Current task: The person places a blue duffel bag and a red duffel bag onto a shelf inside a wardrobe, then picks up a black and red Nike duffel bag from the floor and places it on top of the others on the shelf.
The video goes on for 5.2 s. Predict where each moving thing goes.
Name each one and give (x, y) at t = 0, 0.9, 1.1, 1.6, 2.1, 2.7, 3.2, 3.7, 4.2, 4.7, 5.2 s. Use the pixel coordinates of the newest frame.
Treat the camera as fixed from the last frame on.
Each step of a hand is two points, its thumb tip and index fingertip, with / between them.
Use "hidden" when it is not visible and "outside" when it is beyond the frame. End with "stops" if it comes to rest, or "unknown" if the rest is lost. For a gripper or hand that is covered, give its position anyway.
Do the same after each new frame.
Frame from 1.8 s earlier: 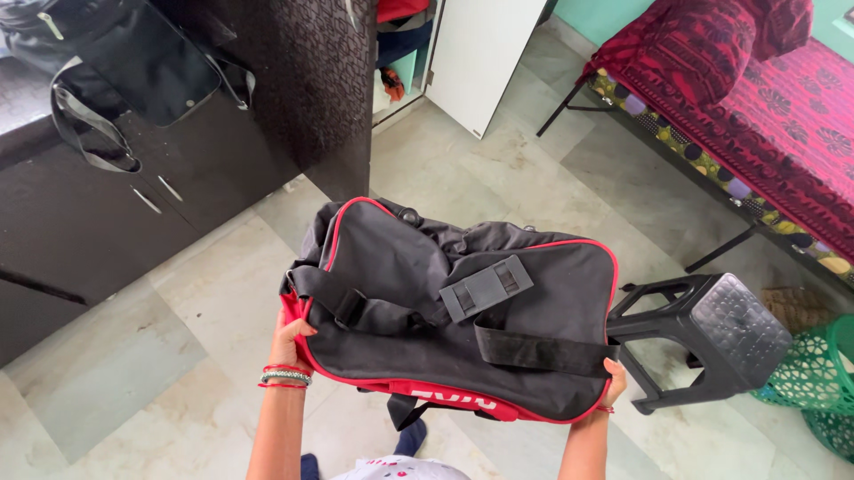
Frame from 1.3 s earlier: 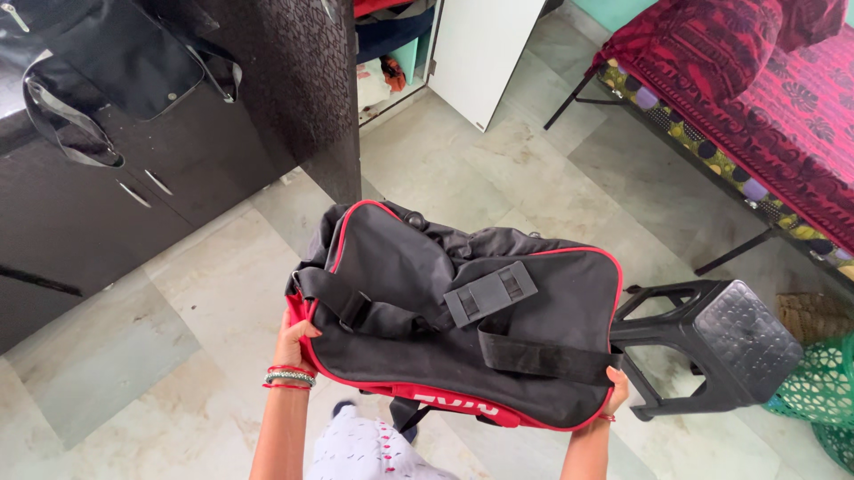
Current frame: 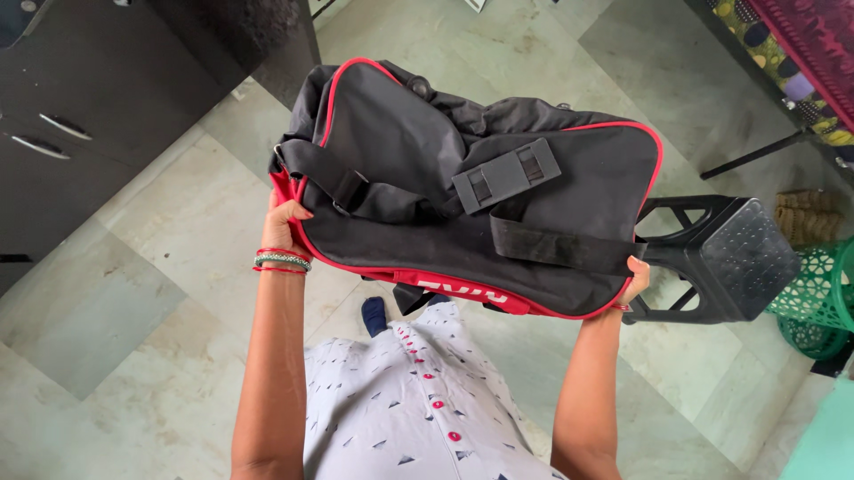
black and red Nike duffel bag: (463, 200) (503, 156) (508, 143) (509, 92) (495, 18) outside outside outside outside outside outside
left hand: (303, 214)/(293, 173) (352, 170)/(337, 130) (358, 157)/(346, 119) (366, 109)/(351, 76) (356, 36)/(342, 3) outside outside outside outside outside outside
right hand: (634, 259)/(620, 220) (666, 213)/(650, 180) (667, 201)/(650, 168) (662, 143)/(649, 115) (646, 68)/(633, 43) (639, 7)/outside outside outside outside outside outside

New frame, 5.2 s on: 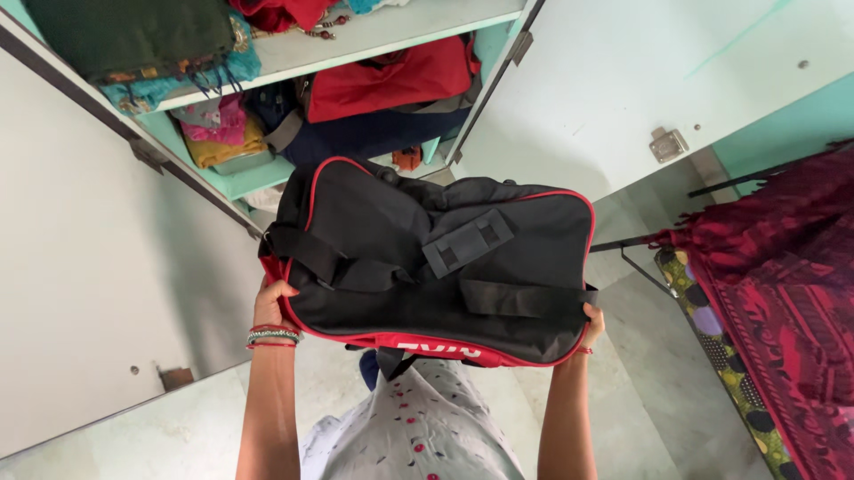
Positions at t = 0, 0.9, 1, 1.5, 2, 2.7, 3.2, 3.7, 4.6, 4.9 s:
black and red Nike duffel bag: (430, 264) (423, 212) (418, 209) (407, 206) (395, 201) (394, 178) (396, 170) (395, 143) (369, 75) (363, 72)
left hand: (291, 290)/(286, 253) (291, 254)/(280, 221) (290, 253)/(278, 219) (298, 250)/(283, 221) (308, 242)/(287, 212) (328, 226)/(310, 197) (327, 213)/(322, 197) (324, 197)/(315, 175) (304, 94)/(299, 81) (300, 81)/(287, 76)
right hand: (587, 304)/(569, 276) (569, 232)/(552, 210) (566, 230)/(550, 208) (536, 225)/(523, 204) (510, 218)/(499, 202) (501, 191)/(492, 171) (503, 175)/(493, 161) (510, 146)/(502, 133) (455, 81)/(474, 61) (413, 101)/(445, 73)

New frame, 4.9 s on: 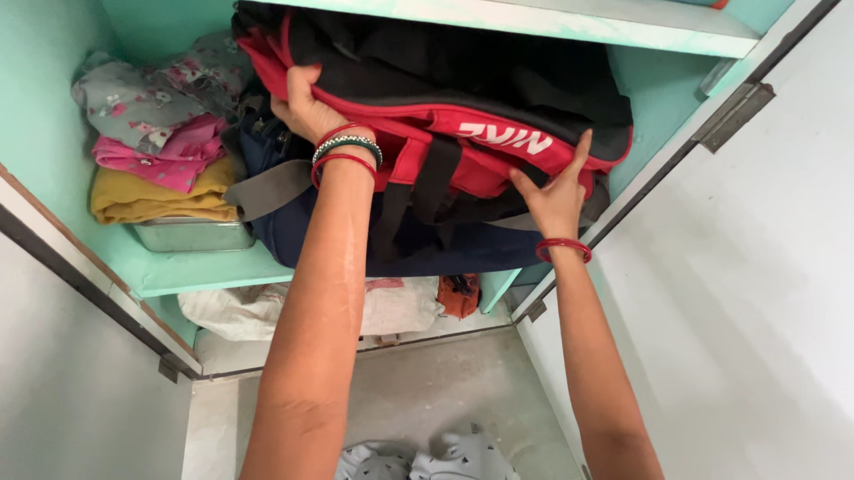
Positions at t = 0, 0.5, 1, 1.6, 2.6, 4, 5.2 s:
black and red Nike duffel bag: (440, 96) (443, 95) (435, 84) (434, 97) (431, 107) (437, 132) (432, 124)
red duffel bag with brown trim: (487, 191) (487, 191) (487, 191) (424, 181) (422, 211) stops
left hand: (306, 69)/(287, 66) (324, 54)/(302, 53) (337, 94)/(300, 59) (343, 201)/(334, 140) (384, 100)/(343, 125) (387, 156)/(356, 121) (388, 154)/(357, 119)
right hand: (517, 178)/(593, 140) (468, 179)/(476, 108) (457, 114)/(486, 92) (496, 104)/(507, 85) (436, 159)/(436, 126) (498, 97)/(524, 64) (469, 86)/(477, 84)

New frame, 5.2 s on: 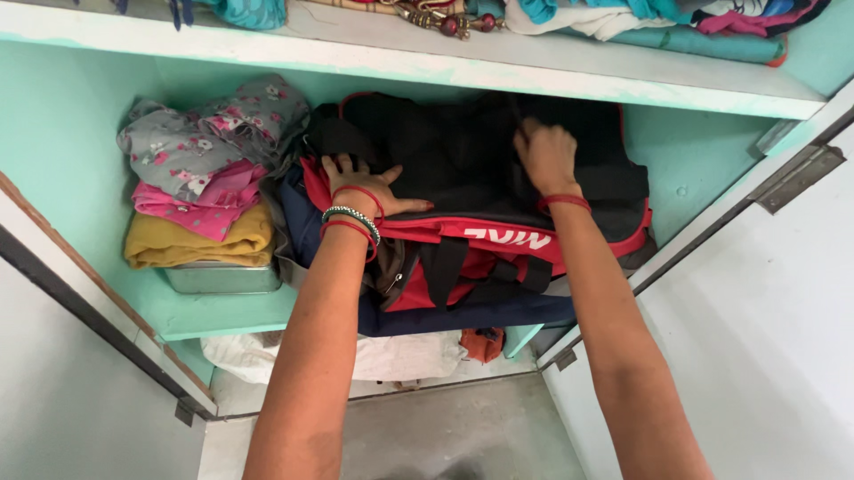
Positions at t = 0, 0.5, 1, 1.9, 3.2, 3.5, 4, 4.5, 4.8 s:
black and red Nike duffel bag: (474, 173) (477, 168) (469, 172) (491, 195) (491, 195) (491, 195) (491, 195) (509, 186) (526, 170)
red duffel bag with brown trim: (467, 280) (467, 280) (467, 280) (486, 267) (484, 289) (491, 293) (483, 302) (477, 274) (463, 250)
navy blue duffel bag with grey straps: (440, 317) (440, 317) (440, 317) (451, 307) (446, 331) (459, 338) (454, 339) (436, 333) (426, 315)
left hand: (429, 208)/(397, 168) (432, 211)/(400, 169) (432, 208)/(397, 168) (363, 241)/(324, 167) (342, 255)/(332, 197) (354, 264)/(332, 197) (334, 280)/(310, 195) (334, 219)/(320, 162) (337, 260)/(303, 196)
right hand: (515, 138)/(524, 135) (470, 147)/(472, 124) (454, 204)/(461, 181) (389, 281)/(403, 215) (400, 290)/(404, 228) (400, 293)/(404, 237) (381, 284)/(388, 236) (381, 223)/(400, 183) (388, 183)/(410, 146)

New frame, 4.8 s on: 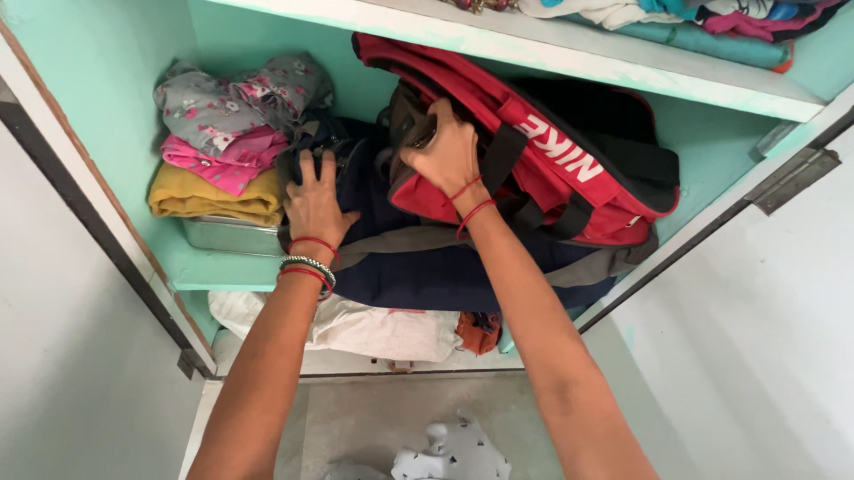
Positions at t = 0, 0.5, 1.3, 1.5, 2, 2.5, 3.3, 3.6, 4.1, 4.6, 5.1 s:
black and red Nike duffel bag: (534, 133) (551, 128) (502, 152) (495, 148) (499, 143) (475, 137) (464, 138) stops
red duffel bag with brown trim: (474, 193) (483, 170) (471, 248) (461, 232) (538, 215) stops
navy blue duffel bag with grey straps: (434, 264) (435, 259) (467, 263) (467, 263) (467, 263) (467, 263) (467, 263) (467, 263) (467, 263) (467, 263) (454, 270)
left hand: (353, 217)/(328, 153) (344, 206)/(341, 183) (411, 208)/(433, 150) (398, 211)/(415, 144) (384, 122)/(333, 98) (354, 111)/(295, 67) (413, 123)/(377, 51) (425, 164)/(387, 108) (423, 179)/(386, 123) (423, 177)/(387, 120) (427, 173)/(386, 120)
right hand: (406, 146)/(430, 113) (414, 118)/(439, 88) (376, 220)/(379, 192) (391, 245)/(390, 204) (616, 170)/(629, 153) (597, 204)/(621, 198) (561, 162)/(599, 123) (540, 181)/(568, 153) (544, 206)/(571, 178) (583, 289)/(609, 295) (587, 264)/(563, 282)

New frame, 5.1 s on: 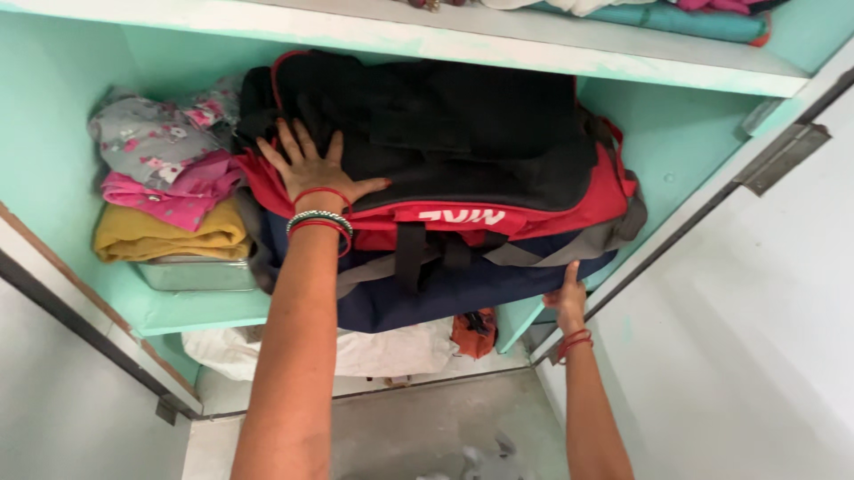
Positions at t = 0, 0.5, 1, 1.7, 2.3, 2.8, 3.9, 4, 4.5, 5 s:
navy blue duffel bag with grey straps: (430, 287) (431, 289) (436, 277) (431, 278) (428, 285) (426, 269) (430, 286) stops
left hand: (388, 186)/(337, 130) (390, 190)/(341, 132) (389, 189)/(342, 132) (352, 148)/(343, 155) (370, 325)/(369, 289) (339, 293)/(361, 269) (379, 241)/(380, 193) (362, 218)/(372, 176) (365, 192)/(372, 171) (421, 208)/(384, 180)
right hand: (574, 260)/(551, 280) (525, 285)/(513, 305) (473, 266)/(462, 286) (470, 282)/(471, 304) (496, 304)/(508, 275) (492, 280)/(503, 260) (519, 241)/(555, 203) (521, 235)/(544, 190) (587, 210)/(580, 174) (567, 238)/(558, 207)

